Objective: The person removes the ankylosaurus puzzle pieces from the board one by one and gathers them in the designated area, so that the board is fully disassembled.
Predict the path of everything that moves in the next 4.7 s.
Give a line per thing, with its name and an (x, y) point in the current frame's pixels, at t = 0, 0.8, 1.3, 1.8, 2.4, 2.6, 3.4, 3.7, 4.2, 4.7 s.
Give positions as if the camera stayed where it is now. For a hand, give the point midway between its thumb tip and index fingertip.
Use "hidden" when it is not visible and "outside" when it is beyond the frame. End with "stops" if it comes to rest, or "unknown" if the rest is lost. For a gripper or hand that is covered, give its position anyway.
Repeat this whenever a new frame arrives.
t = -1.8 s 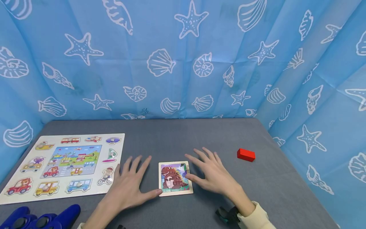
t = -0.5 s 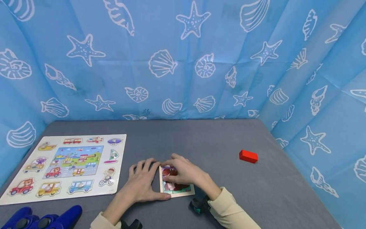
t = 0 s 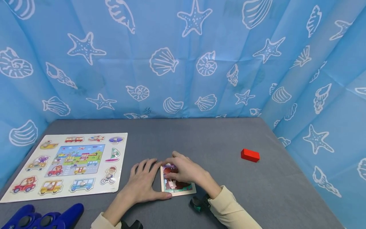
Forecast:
purple and red corner puzzle piece: (167, 169) (167, 169) (168, 169) (168, 169) (168, 169) (170, 168) (191, 158) (196, 159) stops
right hand: (166, 171) (167, 172) (167, 171) (168, 170) (169, 169) (171, 168) (194, 159) (199, 159) stops

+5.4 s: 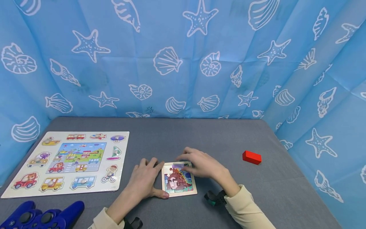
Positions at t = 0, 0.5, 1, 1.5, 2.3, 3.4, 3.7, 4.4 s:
right hand: (182, 166) (175, 172) stops

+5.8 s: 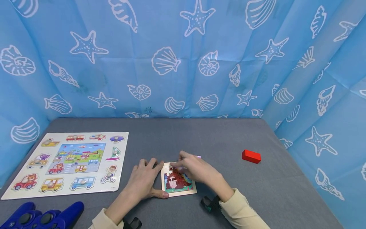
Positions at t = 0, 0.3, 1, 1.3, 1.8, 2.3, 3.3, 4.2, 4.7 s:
purple puzzle piece with dinosaur spikes: (178, 169) (178, 169) (177, 170) (177, 169) (177, 168) (180, 167) (203, 158) (208, 158) (207, 159)
right hand: (178, 168) (177, 168) (178, 169) (178, 168) (179, 168) (181, 168) (206, 159) (210, 160) (210, 160)

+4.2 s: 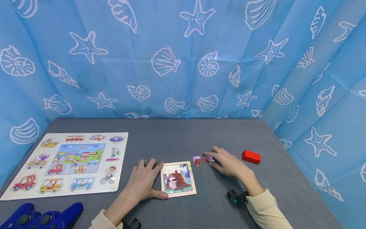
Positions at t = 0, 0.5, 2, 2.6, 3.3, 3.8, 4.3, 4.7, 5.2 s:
right hand: (210, 160) (210, 161) (210, 162) (204, 162) (188, 167) (184, 172) stops

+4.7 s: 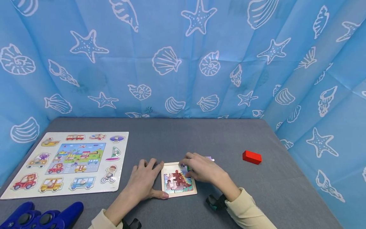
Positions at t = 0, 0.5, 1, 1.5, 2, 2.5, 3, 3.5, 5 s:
purple and green corner puzzle piece: (185, 169) (186, 168) (186, 168) (186, 168) (186, 168) (190, 166) (204, 160) (216, 157) (217, 160)
right hand: (185, 171) (185, 171) (185, 171) (184, 172) (185, 172) (190, 168) (204, 162) (217, 159) (217, 162)

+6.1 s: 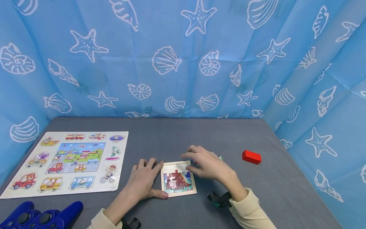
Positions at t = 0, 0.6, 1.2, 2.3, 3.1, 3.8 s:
right hand: (187, 165) (168, 177) (169, 181) (170, 179) (169, 180) (169, 182)

